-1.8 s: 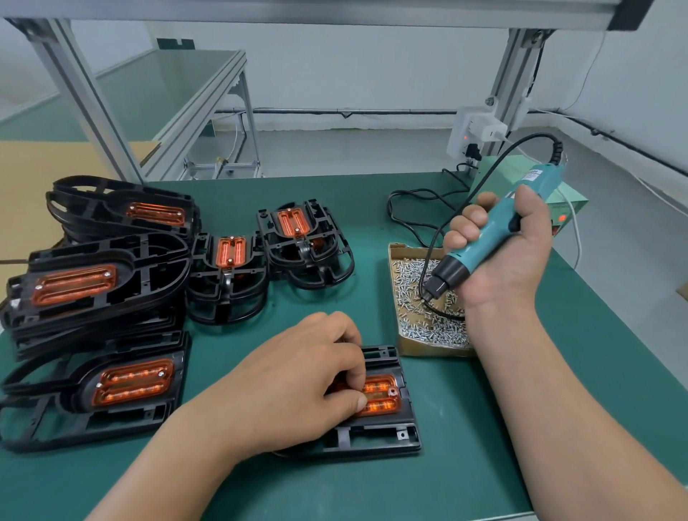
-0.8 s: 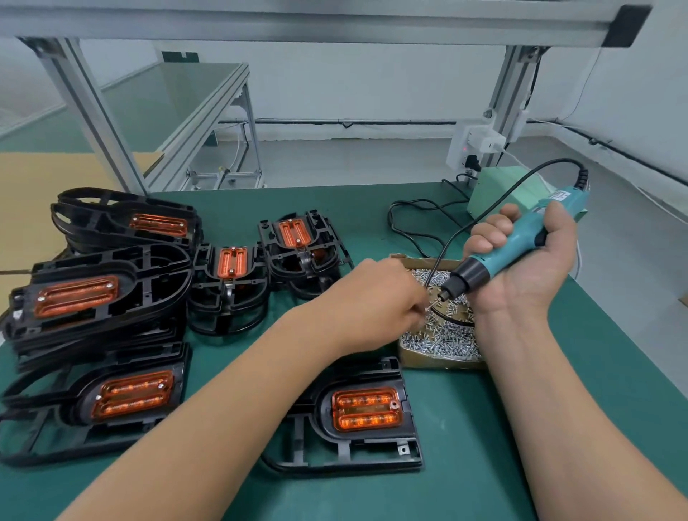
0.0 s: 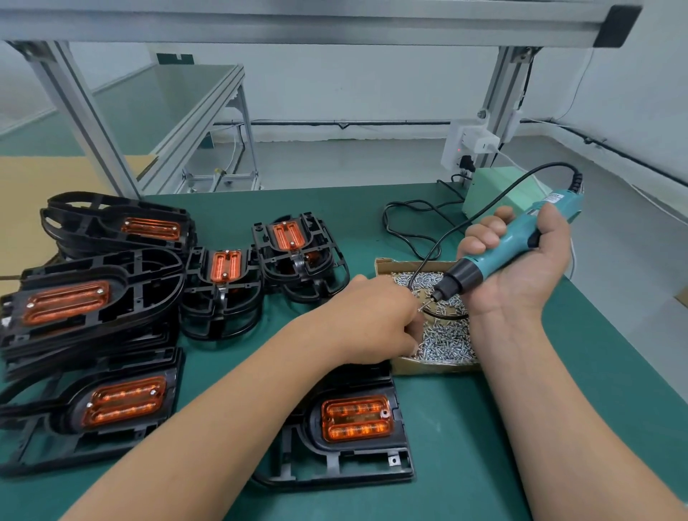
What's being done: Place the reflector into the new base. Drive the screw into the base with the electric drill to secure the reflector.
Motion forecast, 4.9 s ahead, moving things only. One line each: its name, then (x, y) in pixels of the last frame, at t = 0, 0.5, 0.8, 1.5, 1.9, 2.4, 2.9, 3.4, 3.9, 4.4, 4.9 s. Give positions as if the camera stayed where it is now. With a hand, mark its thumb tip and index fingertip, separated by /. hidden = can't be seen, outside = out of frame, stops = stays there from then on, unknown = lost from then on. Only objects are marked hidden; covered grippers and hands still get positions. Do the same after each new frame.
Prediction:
teal electric screwdriver: (511, 242) (511, 241) (508, 242) (511, 242) (512, 242) (504, 240) (479, 242) (473, 245) (485, 244) stops
left hand: (411, 338)/(413, 342) (421, 343)/(414, 343) (418, 342)/(415, 340) (414, 320)/(424, 323) (411, 311)/(422, 313) (374, 274)/(387, 278) (362, 322)/(370, 313) (362, 320)/(372, 311) (370, 343)/(372, 337) (374, 349)/(378, 335) (376, 352)/(376, 338)
right hand: (536, 206)/(502, 214) (535, 204)/(501, 214) (533, 205)/(500, 215) (536, 205)/(501, 214) (537, 205)/(501, 214) (530, 204)/(494, 213) (499, 205)/(463, 216) (493, 208)/(457, 218) (511, 205)/(471, 214) (508, 206)/(469, 217) (501, 206)/(466, 218)

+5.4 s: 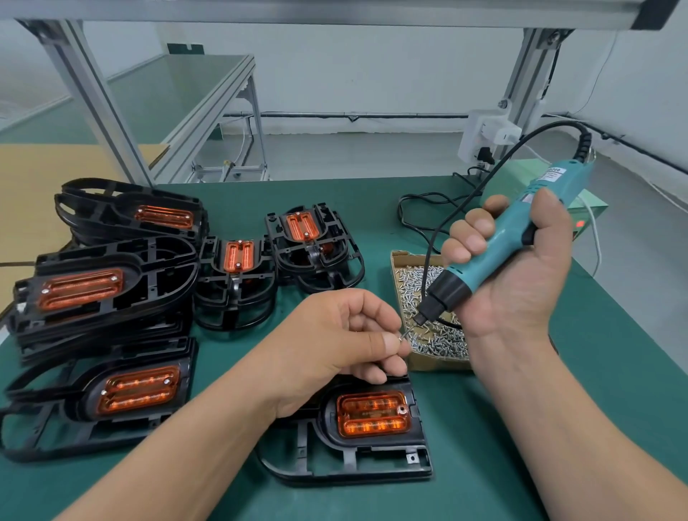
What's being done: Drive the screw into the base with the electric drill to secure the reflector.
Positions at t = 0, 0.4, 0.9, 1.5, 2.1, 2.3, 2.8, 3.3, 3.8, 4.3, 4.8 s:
teal electric screwdriver: (505, 236) (500, 238) (495, 245) (489, 240) (466, 241) (462, 242) (445, 244) (440, 248) (429, 255) (441, 253) (443, 252)
small silver screw: (401, 338) (399, 335) (399, 338) (408, 363) (397, 384) (397, 387) (393, 394) stops
left hand: (397, 347)/(393, 331) (394, 342)/(387, 327) (374, 303)/(383, 312) (378, 391)/(361, 360) (373, 382)/(351, 358) (374, 380)/(352, 358) (375, 383)/(351, 358) (374, 381)/(351, 359) (377, 383)/(357, 358) (374, 382)/(353, 358) (374, 382)/(352, 361)
right hand: (529, 193)/(491, 209) (530, 192)/(486, 212) (528, 200)/(488, 219) (506, 195)/(467, 216) (463, 210)/(433, 229) (455, 214)/(425, 233) (437, 235)/(395, 248) (426, 257)/(386, 266) (402, 267)/(383, 282) (415, 265)/(390, 267) (417, 264)/(392, 264)

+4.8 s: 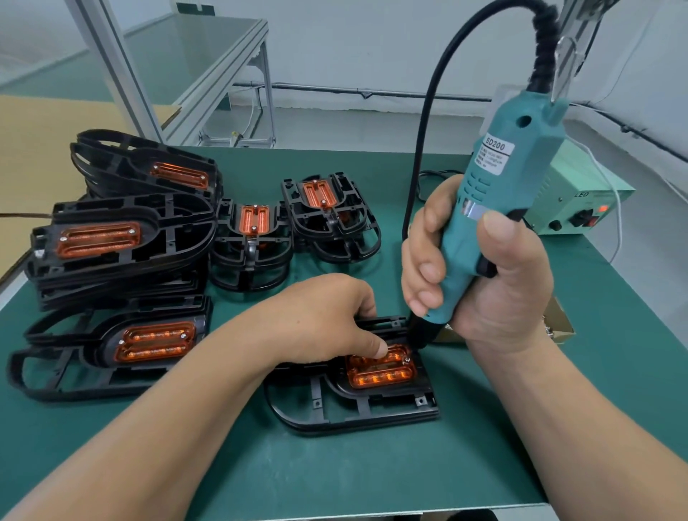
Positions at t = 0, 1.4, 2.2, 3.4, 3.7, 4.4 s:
teal electric screwdriver: (484, 211) (517, 216) (511, 218) (520, 216) (516, 217) (519, 205)
left hand: (388, 349)/(366, 329) (386, 281)/(387, 282) (380, 285)/(385, 287) (400, 305)/(405, 294) (403, 306)/(405, 294) (398, 306)/(397, 289)
right hand: (460, 217)/(423, 226) (546, 172)/(504, 188) (543, 173)/(501, 190) (564, 165)/(517, 189) (559, 166)/(513, 190) (559, 160)/(510, 179)

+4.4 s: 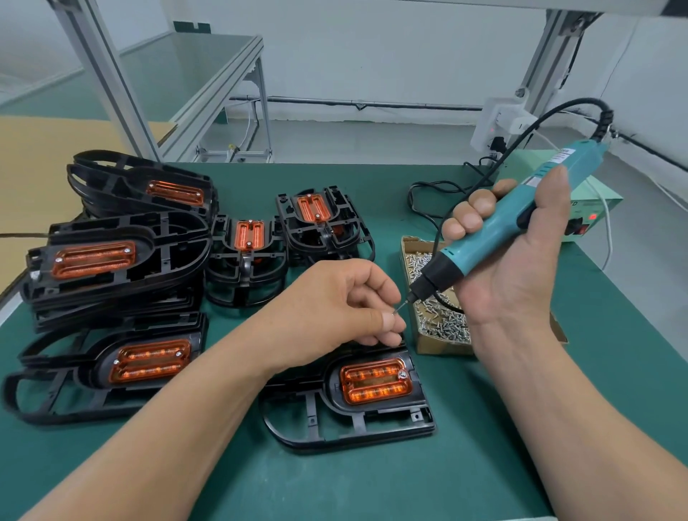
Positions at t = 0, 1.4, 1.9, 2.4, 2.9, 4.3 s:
teal electric screwdriver: (507, 218) (497, 227) (497, 228) (498, 229) (497, 230) (434, 236)
small silver screw: (396, 313) (392, 305) (395, 302) (398, 299) (391, 305) (364, 375)
left hand: (392, 319)/(391, 302) (385, 302)/(381, 316) (389, 303)/(383, 317) (389, 296)/(386, 311) (384, 307)/(378, 325) (355, 350)/(365, 333)
right hand: (544, 174)/(497, 193) (528, 180)/(495, 205) (527, 184)/(495, 209) (527, 184)/(495, 209) (526, 186)/(493, 209) (431, 209)/(404, 223)

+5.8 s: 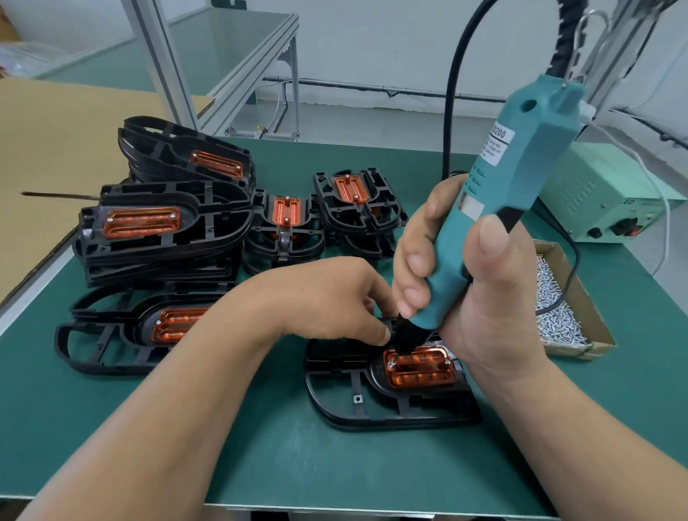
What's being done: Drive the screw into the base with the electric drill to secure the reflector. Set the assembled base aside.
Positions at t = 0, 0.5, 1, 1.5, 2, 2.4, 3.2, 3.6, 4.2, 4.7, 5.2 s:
teal electric screwdriver: hidden hidden hidden (539, 199) (599, 199) (649, 195) (571, 259) (558, 274) (556, 275) (561, 250) (561, 250)
black plastic base frame: (390, 379) (390, 379) (390, 379) (390, 379) (390, 379) (390, 379) (390, 379) (390, 379) (390, 379) (384, 354) (409, 279)
orange reflector: (419, 367) (419, 367) (419, 367) (419, 367) (419, 367) (419, 367) (419, 367) (419, 367) (419, 367) (414, 348) (428, 261)
small silver screw: (391, 364) (391, 366) (390, 366) (388, 361) (388, 361) (388, 361) (388, 361) (388, 361) (388, 361) (383, 346) hidden
left hand: (395, 336)/(401, 332) (393, 337)/(395, 330) (392, 337)/(399, 328) (399, 339)/(402, 319) (395, 348)/(400, 310) (397, 345)/(401, 313) (399, 344)/(400, 311) (401, 342)/(400, 315) (404, 337)/(400, 323) (405, 319)/(405, 312) (405, 248)/(407, 240)
right hand: (458, 212)/(417, 215) (431, 224)/(411, 220) (434, 228)/(408, 220) (536, 172)/(486, 186) (634, 157)/(567, 172) (685, 148)/(614, 168) (540, 228)/(545, 221) (535, 242)/(539, 229) (535, 234)/(541, 224) (492, 240)/(491, 245) (453, 239)/(443, 237)

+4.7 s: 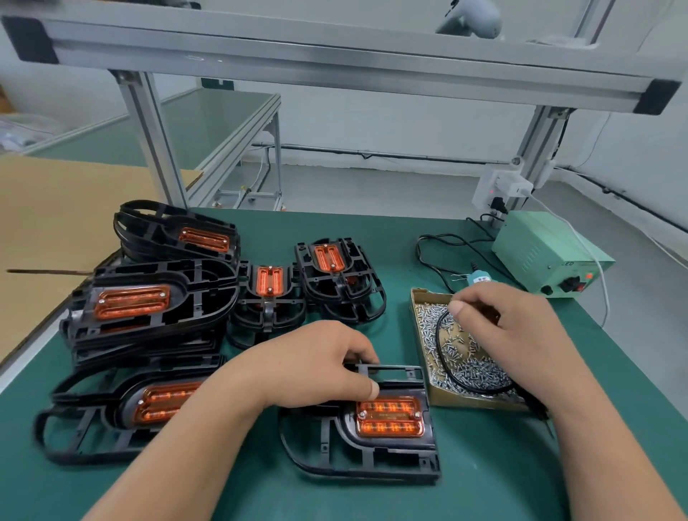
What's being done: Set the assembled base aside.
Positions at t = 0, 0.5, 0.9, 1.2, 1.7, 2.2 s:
black plastic base frame: (362, 425) (381, 353) (356, 286) (348, 264) (334, 260) (339, 267)
orange reflector: (389, 417) (397, 335) (360, 261) (351, 242) (332, 241) (334, 251)
left hand: (382, 385)/(382, 378) (377, 319)/(380, 310) (334, 267)/(340, 258) (321, 273)/(308, 234) (333, 276)/(316, 258) (336, 273)/(327, 257)
right hand: (454, 306)/(454, 310) (419, 308)/(411, 306) (388, 299)/(384, 309) (377, 285)/(381, 260) (372, 255)/(359, 257) (384, 255)/(376, 257)

